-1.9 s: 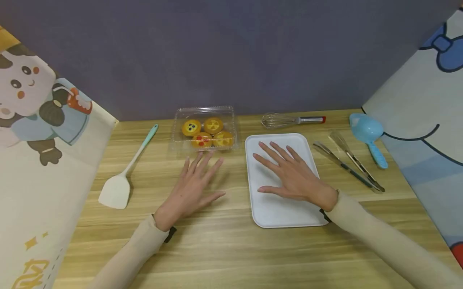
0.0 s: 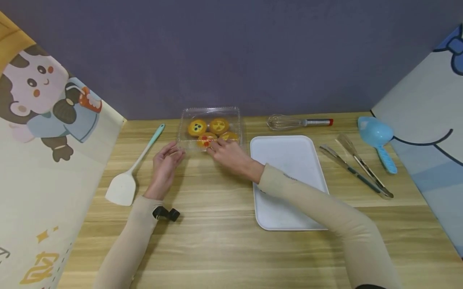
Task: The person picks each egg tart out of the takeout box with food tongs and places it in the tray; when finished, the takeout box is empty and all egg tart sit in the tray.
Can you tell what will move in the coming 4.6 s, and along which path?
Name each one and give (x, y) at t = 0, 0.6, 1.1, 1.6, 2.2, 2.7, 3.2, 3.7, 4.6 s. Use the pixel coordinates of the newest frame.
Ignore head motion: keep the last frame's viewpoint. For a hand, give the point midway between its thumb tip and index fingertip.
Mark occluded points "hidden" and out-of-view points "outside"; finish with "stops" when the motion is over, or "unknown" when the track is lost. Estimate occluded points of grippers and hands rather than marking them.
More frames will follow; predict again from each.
clear plastic takeout box: (211, 132) (210, 133) (210, 133) (211, 132) (210, 131) (209, 135) (209, 148) (208, 156) (210, 161)
egg tart with yellow fruit topping: (219, 126) (219, 126) (219, 126) (219, 126) (219, 128) (218, 133) (218, 153) (217, 165) (218, 170)
egg tart with red fruit topping: (207, 141) (207, 141) (207, 141) (207, 141) (208, 142) (207, 149) (205, 170) (204, 185) (204, 190)
egg tart with blueberry topping: (197, 128) (197, 128) (197, 128) (197, 128) (198, 129) (196, 136) (195, 154) (192, 168) (192, 171)
egg tart with yellow fruit topping: (229, 138) (229, 138) hidden hidden (228, 142) (229, 148) (228, 170) (228, 185) (228, 190)
left hand: (179, 147) (179, 148) (179, 150) (178, 143) (182, 128) (180, 135) (176, 154) (173, 169) (174, 170)
right hand: (216, 149) (218, 147) (214, 142) (220, 131) (239, 113) (242, 113) (245, 116) (242, 134) (244, 143)

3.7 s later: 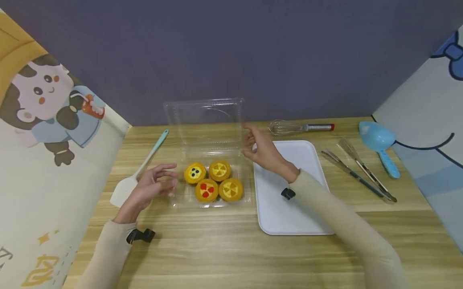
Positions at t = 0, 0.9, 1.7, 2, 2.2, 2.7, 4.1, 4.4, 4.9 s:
right hand: (244, 138) (246, 148) (246, 148) (247, 148) (250, 149) (277, 149) (364, 171) stops

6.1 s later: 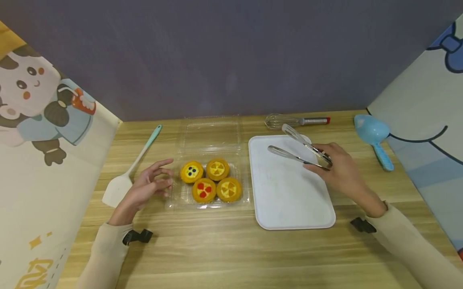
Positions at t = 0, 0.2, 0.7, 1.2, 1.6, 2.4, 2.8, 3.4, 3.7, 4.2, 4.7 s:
metal food tongs: (305, 153) (293, 154) (267, 163) (251, 166) stops
right hand: (312, 157) (300, 157) (266, 165) (247, 169) stops

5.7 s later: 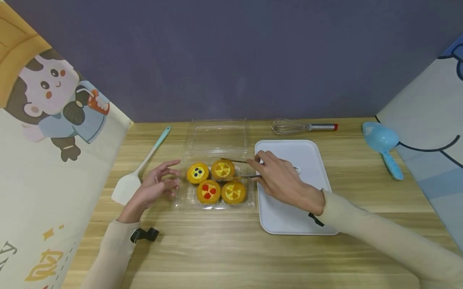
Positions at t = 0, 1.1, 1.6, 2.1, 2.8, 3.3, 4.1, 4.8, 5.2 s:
metal food tongs: (256, 169) (305, 151) (300, 156) (300, 156) (300, 156) (300, 156) (282, 161) (250, 175) (246, 179)
egg tart with yellow fruit topping: (222, 170) (273, 144) (269, 151) stops
right hand: (252, 171) (304, 153) (298, 158) (299, 157) (299, 157) (298, 157) (278, 164) (246, 180) (242, 183)

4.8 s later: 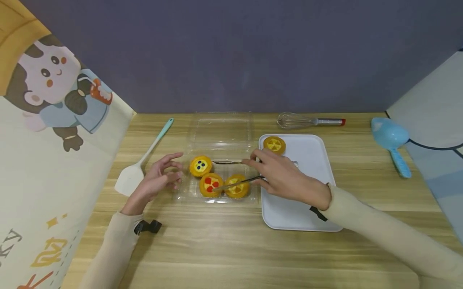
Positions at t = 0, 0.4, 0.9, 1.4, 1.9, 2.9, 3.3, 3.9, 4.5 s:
metal food tongs: (253, 170) (249, 174) (245, 174) (244, 174) (243, 172) (247, 172) (256, 169) (286, 158) (323, 149)
egg tart with red fruit topping: (211, 185) (211, 185) (211, 185) (211, 185) (211, 185) (212, 183) (219, 177) (246, 159) (284, 144)
right hand: (249, 175) (246, 179) (241, 179) (242, 178) (239, 176) (244, 176) (253, 172) (283, 160) (323, 151)

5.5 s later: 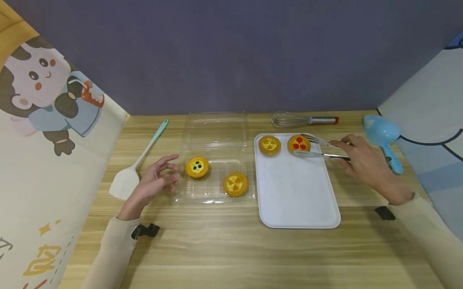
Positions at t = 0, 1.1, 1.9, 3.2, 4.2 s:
metal food tongs: (336, 150) (336, 152) (286, 152) (237, 153) (239, 160)
egg tart with blueberry topping: (197, 167) (197, 167) (197, 167) (208, 163) (211, 169)
left hand: (178, 166) (177, 165) (177, 166) (187, 161) (187, 161)
right hand: (337, 153) (336, 153) (282, 154) (233, 155) (236, 162)

